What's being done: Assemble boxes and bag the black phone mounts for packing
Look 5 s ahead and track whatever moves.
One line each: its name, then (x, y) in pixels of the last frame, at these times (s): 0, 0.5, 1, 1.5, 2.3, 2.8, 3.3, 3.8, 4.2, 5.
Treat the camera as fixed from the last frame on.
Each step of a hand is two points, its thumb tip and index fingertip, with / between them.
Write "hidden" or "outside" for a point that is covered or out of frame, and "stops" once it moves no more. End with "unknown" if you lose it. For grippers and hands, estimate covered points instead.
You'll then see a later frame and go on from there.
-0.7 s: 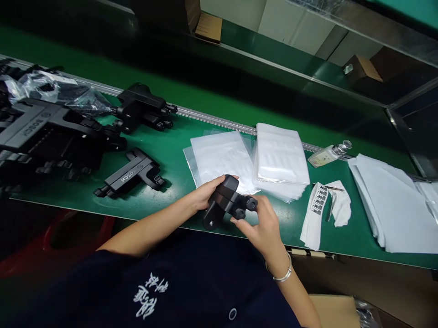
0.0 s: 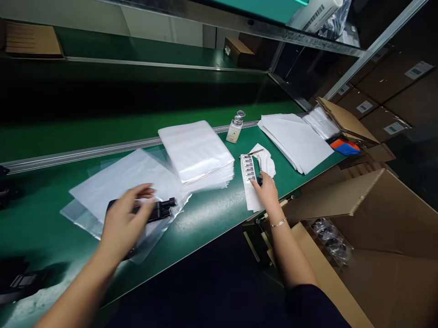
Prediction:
black phone mount: (149, 212) (136, 218) (136, 218) (136, 218) (148, 222) (147, 226) (146, 227) (146, 227) (146, 226) (140, 229)
white barcode label strip: (250, 181) (244, 185) (241, 192) (240, 197) (237, 187) stops
small barcode sticker: hidden hidden hidden (245, 182) (180, 209) (161, 223) (161, 223) (161, 223) (161, 223) (157, 225)
left hand: (158, 198)/(157, 187) (234, 192)/(236, 181) (242, 185)/(243, 179) (245, 182)/(242, 178) (134, 216)/(146, 204) (144, 221)/(154, 209) (145, 221)/(154, 209) (144, 221)/(154, 209) (144, 221)/(153, 209) (142, 231)/(151, 218)
right hand: (251, 181)/(258, 172) (250, 171)/(251, 167) (251, 175)/(251, 174) (248, 185)/(246, 186) (185, 199)/(190, 204) (162, 212)/(169, 219) stops

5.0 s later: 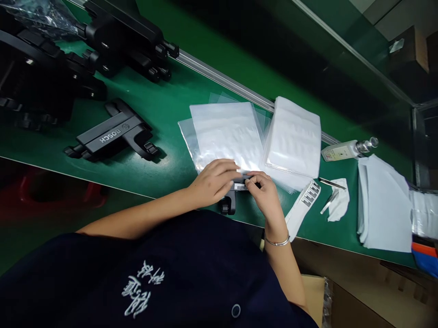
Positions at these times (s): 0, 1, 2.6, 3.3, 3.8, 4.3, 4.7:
black phone mount: (237, 182) (243, 185) (297, 190) (277, 218) (257, 189) (240, 181) (252, 203)
small barcode sticker: (240, 186) (243, 188) hidden hidden (258, 189) (239, 180) hidden
clear plastic bag: hidden (227, 146) (222, 168) (233, 176) (229, 184) (261, 197) (264, 222)
left hand: (232, 182)/(241, 177) (235, 193)/(238, 189) (209, 197)/(214, 197) (234, 173)/(229, 178) (236, 179)/(238, 182) (299, 263)/(322, 265) (237, 211)/(250, 197)
right hand: (246, 180)/(248, 188) (259, 188)/(258, 175) (305, 198)/(300, 184) (279, 213)/(276, 194) (264, 201)/(270, 190) (250, 194)/(251, 180) (259, 219)/(257, 207)

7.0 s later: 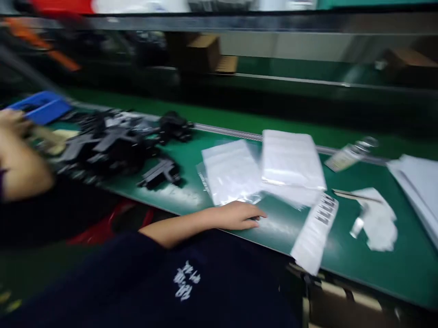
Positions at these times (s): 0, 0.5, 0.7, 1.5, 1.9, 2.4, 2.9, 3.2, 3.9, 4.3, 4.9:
black phone mount: (161, 173) (167, 169) (179, 164) (230, 191) (236, 195) (239, 196) (227, 200) (232, 203) (239, 192) stops
left hand: (259, 225)/(267, 218) (158, 175)/(158, 167) (176, 170)/(176, 161) (224, 181)/(231, 181) (226, 199)/(228, 182) (223, 201)/(231, 184) (216, 187)/(227, 180) (218, 211)/(225, 189) (225, 185)/(227, 174) (225, 187)/(227, 173) (224, 179)/(228, 171)

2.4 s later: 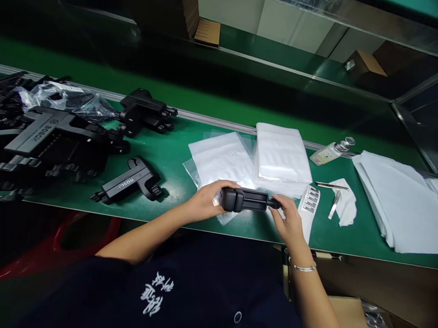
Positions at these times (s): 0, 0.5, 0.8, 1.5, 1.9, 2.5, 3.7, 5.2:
black phone mount: (245, 200) (234, 206) (241, 207) (243, 195) (243, 195) (242, 193) (232, 177) (249, 200)
left hand: (230, 207)/(236, 187) (225, 195)/(230, 183) (227, 220)/(231, 194) (234, 191)/(230, 176) (235, 194)/(230, 175) (233, 185)/(231, 172) (215, 157)/(224, 163) (227, 201)/(237, 180)
right hand: (273, 208)/(273, 195) (267, 223)/(262, 210) (271, 201)/(261, 200) (267, 198)/(263, 197) (270, 197)/(265, 198) (269, 197)/(266, 199) (244, 218)/(246, 198) (278, 210)/(268, 193)

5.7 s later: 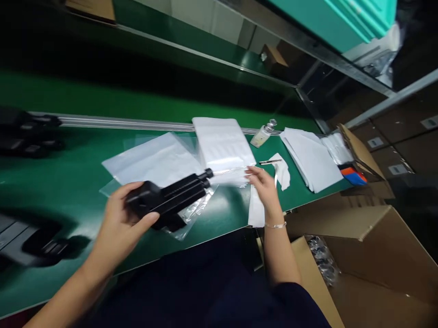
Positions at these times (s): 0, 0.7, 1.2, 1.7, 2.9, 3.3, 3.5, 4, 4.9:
black phone mount: (168, 200) (178, 199) (181, 199) (181, 199) (183, 197) (185, 197) (185, 196) (183, 195) (171, 191)
metal tweezers: (276, 177) (297, 180) (302, 185) (301, 184) (212, 200) (204, 228) (205, 228) (206, 223) (242, 175)
white wiping cloth: (282, 171) (282, 171) (282, 171) (282, 171) (192, 205) (201, 194) (202, 193) (200, 191) (223, 185)
left hand: (160, 207)/(144, 184) (171, 213)/(165, 192) (176, 211)/(172, 186) (174, 211)/(170, 186) (174, 218)/(168, 201) (176, 217)/(174, 204) (179, 218)/(178, 205) (178, 218)/(174, 207) (160, 210)/(144, 189)
right hand: (249, 179)/(247, 171) (301, 177)/(300, 173) (299, 179)/(296, 183) (304, 179)/(302, 180) (200, 201)/(189, 203) (194, 219)/(182, 208) (196, 218)/(189, 206) (196, 210)/(184, 204) (250, 173)/(248, 171)

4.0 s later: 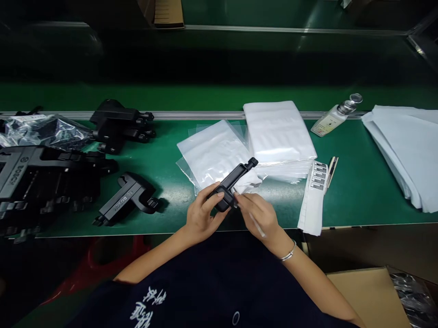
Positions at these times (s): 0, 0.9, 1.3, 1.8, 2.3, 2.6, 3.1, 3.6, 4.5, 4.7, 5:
black phone mount: (231, 184) (221, 178) (226, 181) (254, 194) (234, 201) (232, 189) (231, 184) (231, 184) (232, 183) (230, 184) (239, 190)
white barcode label strip: (313, 197) (313, 197) (313, 197) (313, 197) (313, 197) (313, 196) (303, 210) (298, 217) (323, 188) stops
small barcode sticker: hidden hidden hidden hidden hidden hidden hidden (323, 205) (339, 153) (283, 178) (243, 190)
metal tweezers: (252, 217) (298, 171) (366, 171) (348, 178) stops
white wiping cloth: (248, 182) (272, 179) (357, 175) (369, 177) stops
left hand: (226, 204)/(224, 195) (212, 194)/(201, 173) (205, 178)/(201, 160) (234, 181)/(243, 186) (234, 175)/(242, 169) (229, 171)/(230, 164) (286, 202)/(283, 190) (318, 206)/(313, 200) (254, 192)/(262, 182) (221, 182)/(228, 170) (232, 192)/(239, 178)
right hand: (244, 201)/(233, 193) (311, 169)/(308, 166) (379, 173)/(378, 165) (284, 195)/(290, 165) (249, 214)/(257, 182) (311, 204)/(315, 195) (318, 235)/(320, 217) (332, 215)/(327, 207) (330, 167)/(338, 158) (295, 174)/(289, 177) (248, 184)/(250, 192)

